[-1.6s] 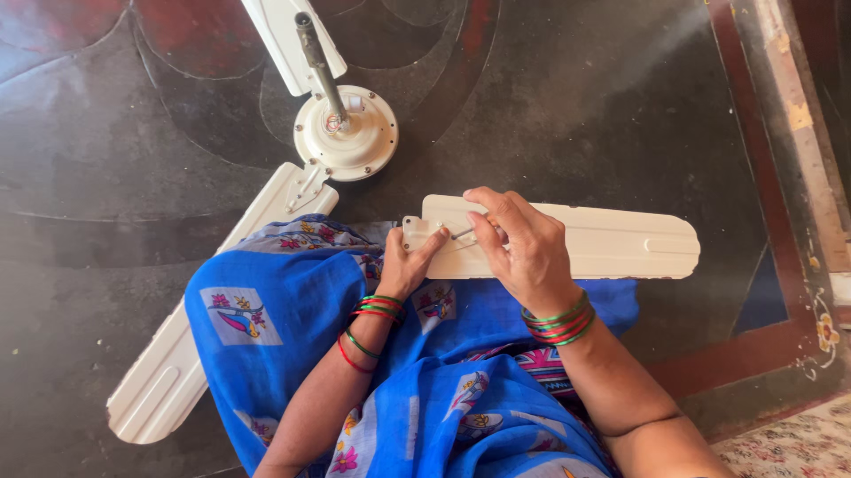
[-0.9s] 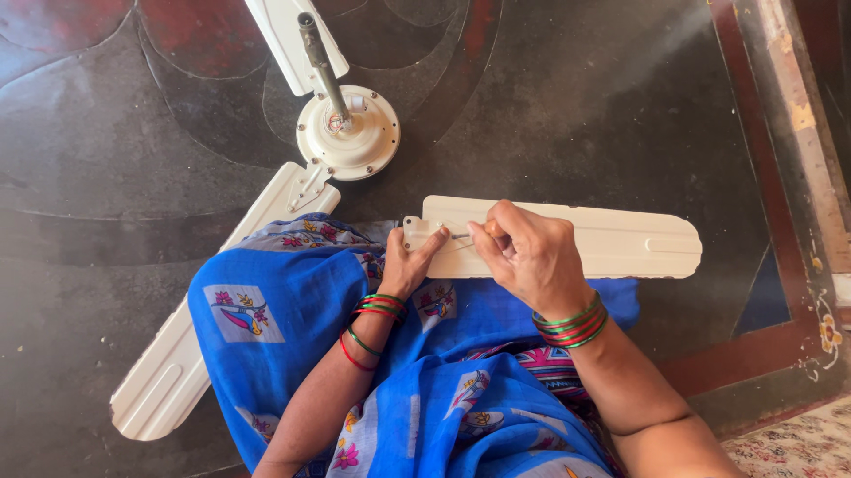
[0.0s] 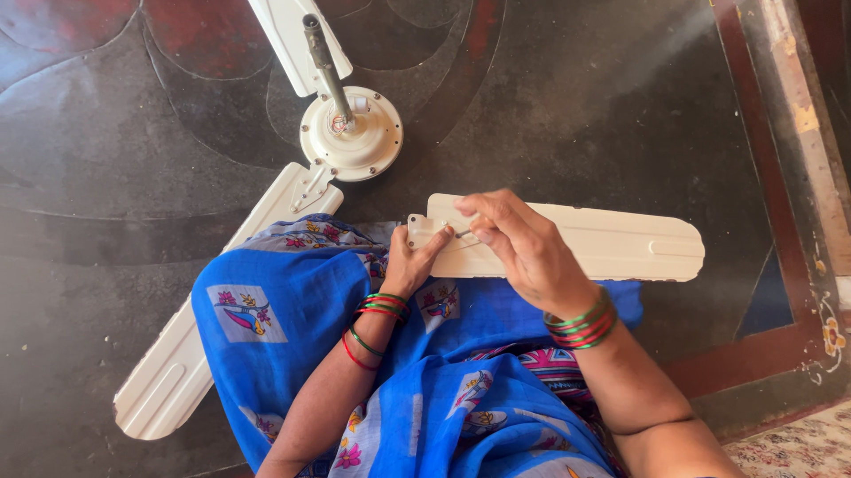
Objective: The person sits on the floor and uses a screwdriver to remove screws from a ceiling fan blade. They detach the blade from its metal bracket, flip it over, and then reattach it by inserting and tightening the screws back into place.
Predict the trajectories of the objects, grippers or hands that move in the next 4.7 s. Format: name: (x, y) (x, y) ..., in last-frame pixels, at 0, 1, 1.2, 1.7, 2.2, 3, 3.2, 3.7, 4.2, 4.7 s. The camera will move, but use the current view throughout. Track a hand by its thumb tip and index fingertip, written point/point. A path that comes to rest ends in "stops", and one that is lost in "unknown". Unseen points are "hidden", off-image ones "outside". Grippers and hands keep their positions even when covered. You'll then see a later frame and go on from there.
cream fan blade with mounting bracket: (564, 240) (563, 239) (562, 240) (565, 238) (563, 238) (568, 239) (569, 239) (570, 242) (604, 247) (612, 293)
orange-handled screwdriver: (485, 227) (492, 222) (494, 223) (492, 223) (527, 207) (558, 220) (564, 246) (561, 242) (597, 256) hidden
left hand: (448, 230)/(432, 232) (448, 230)/(431, 230) (448, 230)/(431, 231) (448, 230)/(431, 231) (448, 230)/(436, 233) (448, 223)/(432, 232) (439, 218)/(441, 241) (447, 225)/(448, 239) (481, 262)/(463, 258) (481, 322)/(513, 305)
right hand: (476, 227)/(462, 198) (505, 226)/(502, 193) (502, 232)/(499, 218) (471, 217)/(494, 205) (527, 187)/(547, 184) (530, 206)/(531, 203) (482, 225)/(485, 220) (481, 226)/(490, 191) (510, 246)/(531, 218) (574, 361)/(580, 348)

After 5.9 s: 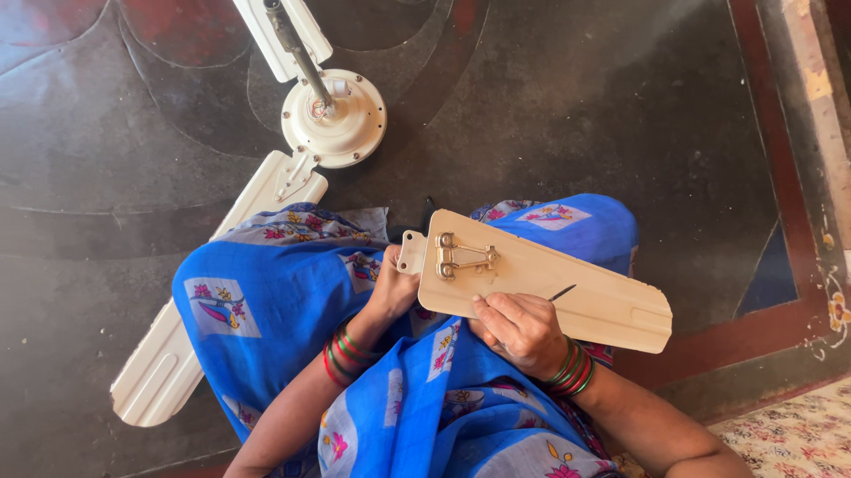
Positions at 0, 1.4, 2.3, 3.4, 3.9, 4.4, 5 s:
cream fan blade with mounting bracket: (545, 285) (535, 290) (542, 308) (553, 313) (551, 317) stops
orange-handled screwdriver: (537, 309) (533, 254) (575, 305) (594, 330) hidden hidden hidden
gold decorative metal plate: (464, 258) (473, 226) (536, 236) (545, 255) (543, 265) (541, 268) (536, 274)
left hand: (438, 267)/(439, 267) (408, 227)/(429, 241) (463, 234)/(493, 271) (493, 254)/(515, 304) (506, 257)/(524, 305) (504, 255)/(522, 311) (501, 257)/(515, 314)
right hand: (483, 313)/(477, 302) (484, 239)/(479, 226) (554, 261)/(546, 239) (555, 288)/(555, 258) (549, 284)/(551, 256) (548, 286)/(548, 258) (543, 292)/(543, 265)

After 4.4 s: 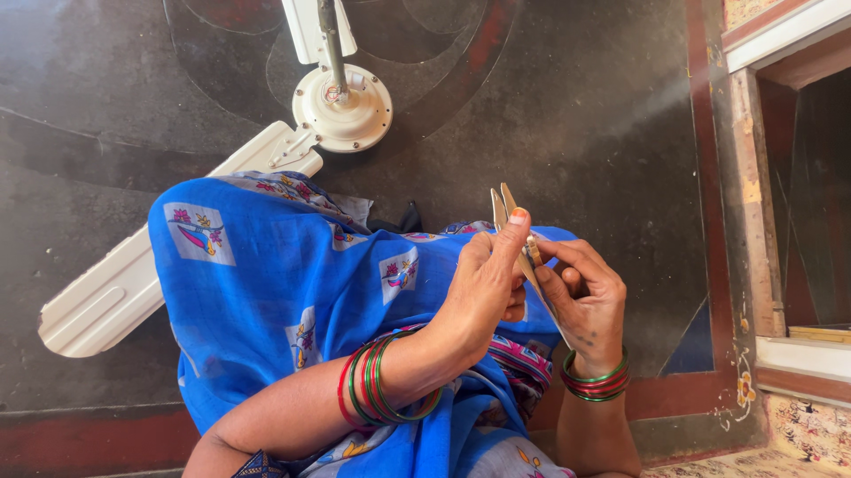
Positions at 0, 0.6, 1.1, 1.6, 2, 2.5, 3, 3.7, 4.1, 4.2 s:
cream fan blade with mounting bracket: (536, 285) (535, 287) (522, 283) (519, 282) (516, 280) (511, 284) (508, 289) (493, 302) (500, 327) (501, 324)
gold decorative metal plate: (532, 248) (529, 249) (489, 236) (488, 236) (482, 233) (461, 226) (453, 233) (435, 252) (448, 287) (450, 285)
left hand: (517, 211)/(519, 269) (513, 214)/(512, 271) (467, 213)/(483, 246) (464, 212)/(480, 247) (461, 210)/(477, 240) (462, 235)/(461, 240) (448, 239)/(452, 258) (433, 262)/(438, 257) (448, 302)/(448, 297) (447, 305)/(445, 302)
right hand: (535, 265)/(540, 240) (532, 268)/(537, 242) (503, 268)/(506, 240) (500, 264)/(503, 240) (496, 260)/(493, 232) (477, 258)/(473, 229) (468, 260)/(467, 234) (446, 271)/(465, 237) (465, 305)/(465, 274) (466, 303)/(473, 266)

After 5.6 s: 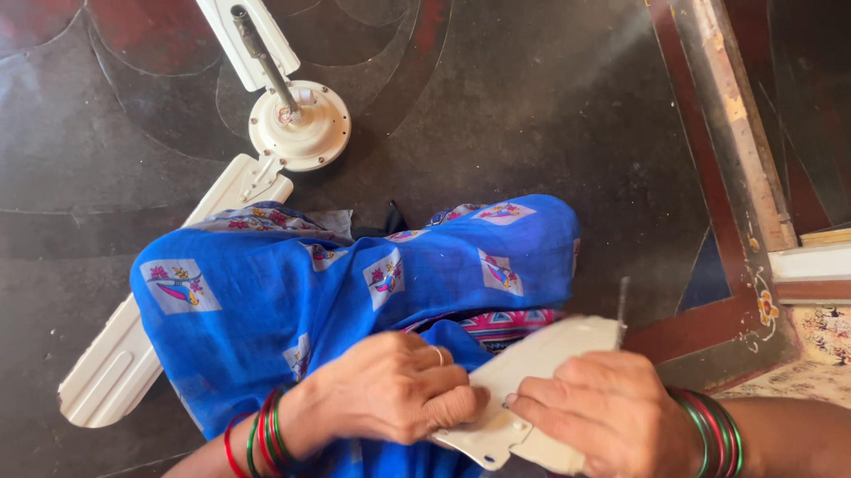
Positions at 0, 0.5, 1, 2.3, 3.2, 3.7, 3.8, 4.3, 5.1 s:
cream fan blade with mounting bracket: (548, 378) (511, 255) (485, 235) (487, 209) (494, 214) stops
orange-handled screwdriver: (620, 348) (565, 275) hidden hidden hidden (466, 229) (468, 232) (465, 234) (440, 178)
left hand: (458, 418)/(456, 400) (426, 277)/(433, 283) (387, 251)/(391, 252) (380, 199)/(383, 213) (382, 199)/(387, 205) stops
right hand: (561, 449)/(527, 399) (470, 290)/(462, 261) (414, 274)/(404, 249) (402, 192)/(401, 189) (446, 186)/(436, 173) (406, 221)/(389, 203) (405, 222)/(390, 203) (405, 218)/(393, 204) (433, 183)/(438, 154)

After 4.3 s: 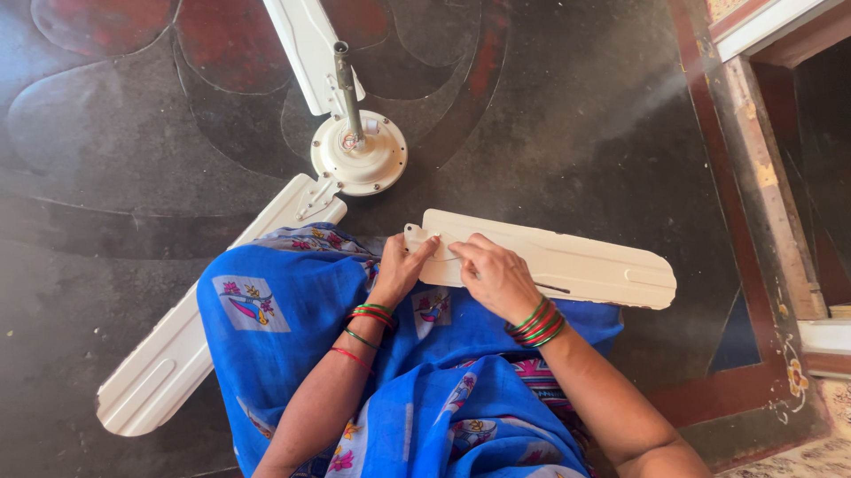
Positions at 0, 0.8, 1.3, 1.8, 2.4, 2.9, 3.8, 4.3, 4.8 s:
orange-handled screwdriver: (524, 281) (515, 230) (487, 231) (484, 232) (491, 232) (489, 234) (496, 238) (503, 240) (520, 241)
right hand: (464, 261)/(453, 247) (507, 234)/(515, 207) (492, 235)/(503, 208) (487, 236)/(497, 206) (503, 235)/(505, 211) (503, 237)/(505, 211) (508, 239)/(507, 215) (511, 241)/(510, 216) (527, 240)/(535, 213)

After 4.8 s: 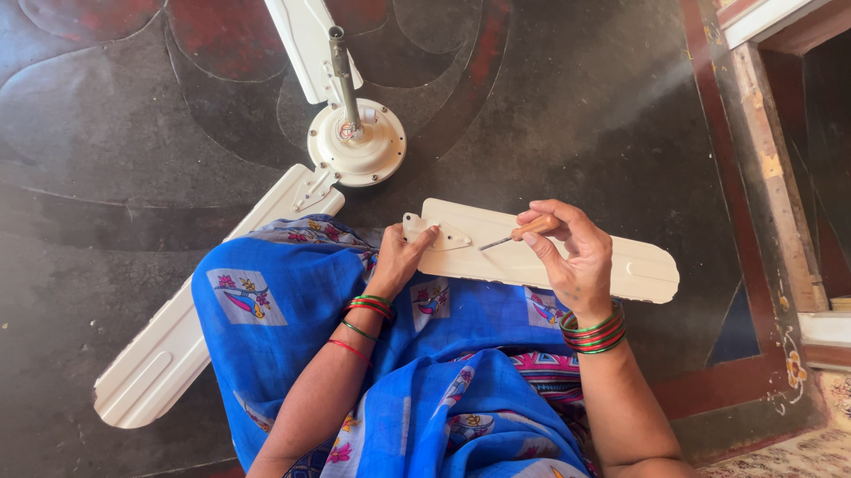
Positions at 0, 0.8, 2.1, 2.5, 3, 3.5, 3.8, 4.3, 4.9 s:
orange-handled screwdriver: (519, 234) (530, 235) (530, 237) (526, 238) (515, 238) (533, 254) (531, 257) (509, 257) (506, 257)
right hand: (526, 233)/(535, 205) (545, 237)/(563, 212) (549, 239)/(569, 217) (545, 240)/(566, 218) (532, 246)/(552, 232) (555, 263)/(567, 253) (560, 266)/(566, 254) (504, 259)/(503, 250) (468, 244)/(471, 237)

